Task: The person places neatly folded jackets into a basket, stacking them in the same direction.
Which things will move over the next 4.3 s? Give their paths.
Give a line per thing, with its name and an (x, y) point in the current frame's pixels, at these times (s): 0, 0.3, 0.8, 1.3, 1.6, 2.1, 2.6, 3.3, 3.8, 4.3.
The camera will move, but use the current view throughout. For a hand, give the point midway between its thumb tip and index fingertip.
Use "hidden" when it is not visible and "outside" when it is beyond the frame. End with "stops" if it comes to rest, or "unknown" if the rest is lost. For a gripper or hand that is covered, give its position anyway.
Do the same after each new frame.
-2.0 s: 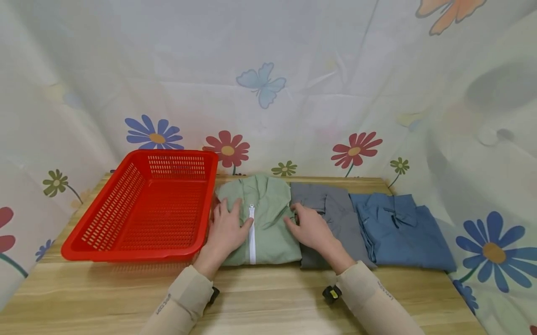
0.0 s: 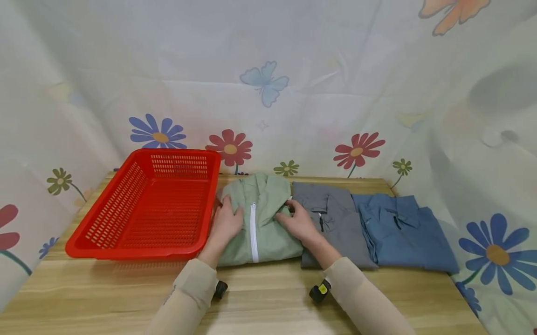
light green jacket with white zipper: (259, 219) (259, 219) (259, 221) (261, 224) (262, 224) (263, 224) (266, 220) (261, 211) (243, 202) (223, 198)
left hand: (230, 200) (231, 201) (233, 199) (240, 201) (240, 205) (240, 204) (243, 198) (232, 188) (216, 180) (199, 175)
right hand: (275, 206) (275, 206) (275, 207) (277, 200) (275, 208) (277, 212) (281, 204) (278, 192) (266, 188) (250, 183)

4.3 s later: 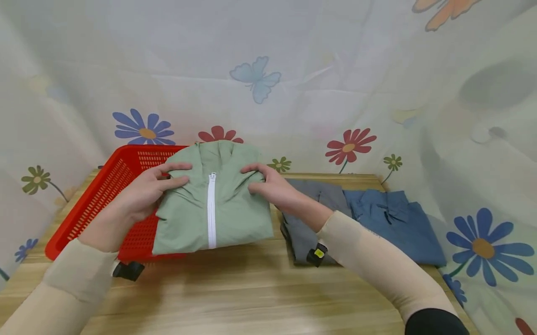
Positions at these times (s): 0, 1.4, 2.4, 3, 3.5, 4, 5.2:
light green jacket with white zipper: (214, 196) (155, 192) (148, 206) stops
left hand: (189, 172) (140, 168) (123, 173) (135, 173) (162, 178) (193, 192) (249, 218)
right hand: (242, 180) (190, 179) (190, 183) (200, 188) (217, 201) (235, 219) (278, 215)

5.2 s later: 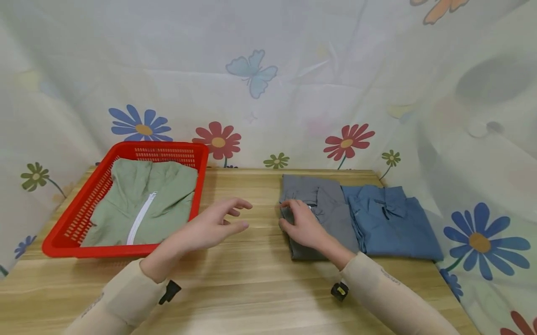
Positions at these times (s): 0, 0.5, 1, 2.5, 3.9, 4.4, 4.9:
folded gray jacket: (318, 217) (318, 217) (317, 217) (289, 222) (282, 221) (281, 221) (283, 225)
left hand: (246, 215) (257, 219) (267, 215) (249, 201) (247, 200) (250, 200) (252, 204)
right hand: (275, 212) (299, 204) (312, 202) (285, 207) (299, 203) stops

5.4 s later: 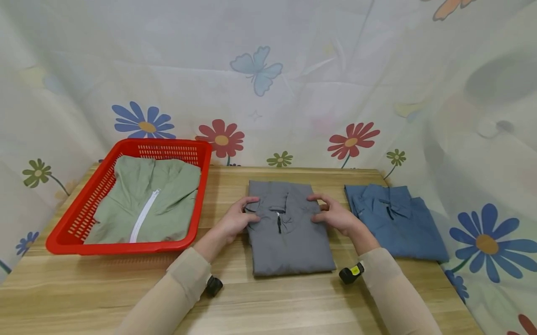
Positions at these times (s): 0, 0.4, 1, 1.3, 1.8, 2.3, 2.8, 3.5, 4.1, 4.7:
folded gray jacket: (288, 227) (287, 228) (281, 227) (276, 224) (264, 216) (249, 211) (237, 204) (214, 199) (188, 192) (167, 192)
left hand: (255, 207) (254, 205) (247, 201) (242, 197) (228, 188) (214, 182) (204, 174) (181, 168) (160, 161) (143, 161)
right hand: (303, 207) (304, 206) (299, 206) (295, 203) (285, 192) (272, 185) (262, 179) (241, 176) (222, 170) (202, 170)

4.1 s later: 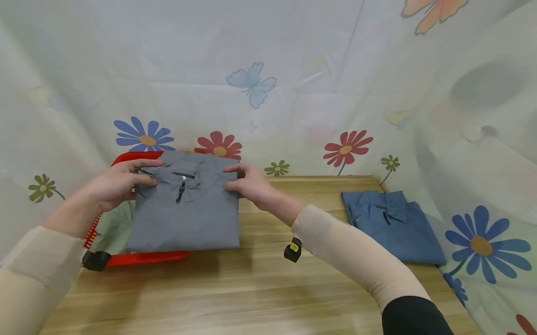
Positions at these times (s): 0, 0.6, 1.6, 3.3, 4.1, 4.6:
folded gray jacket: (187, 201) (167, 201) (144, 202) (149, 208) stops
left hand: (161, 171) (144, 172) (127, 174) unknown
right hand: (220, 179) (201, 179) (183, 180) (212, 195) (246, 212) (270, 217)

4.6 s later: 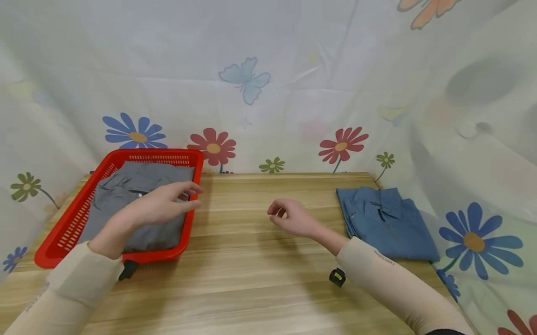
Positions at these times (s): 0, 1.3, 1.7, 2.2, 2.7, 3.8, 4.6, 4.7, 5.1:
folded blue jacket: (387, 223) (387, 223) (387, 223) (385, 223) (366, 219) (328, 217) (305, 220) (302, 220) (295, 221)
left hand: (200, 199) (230, 226) (232, 232) (237, 237) (244, 243) (251, 243) (249, 227) (247, 225) (240, 220)
right hand: (265, 215) (332, 200) (353, 201) (350, 209) (332, 208) (297, 208) (274, 209) (273, 209) (266, 210)

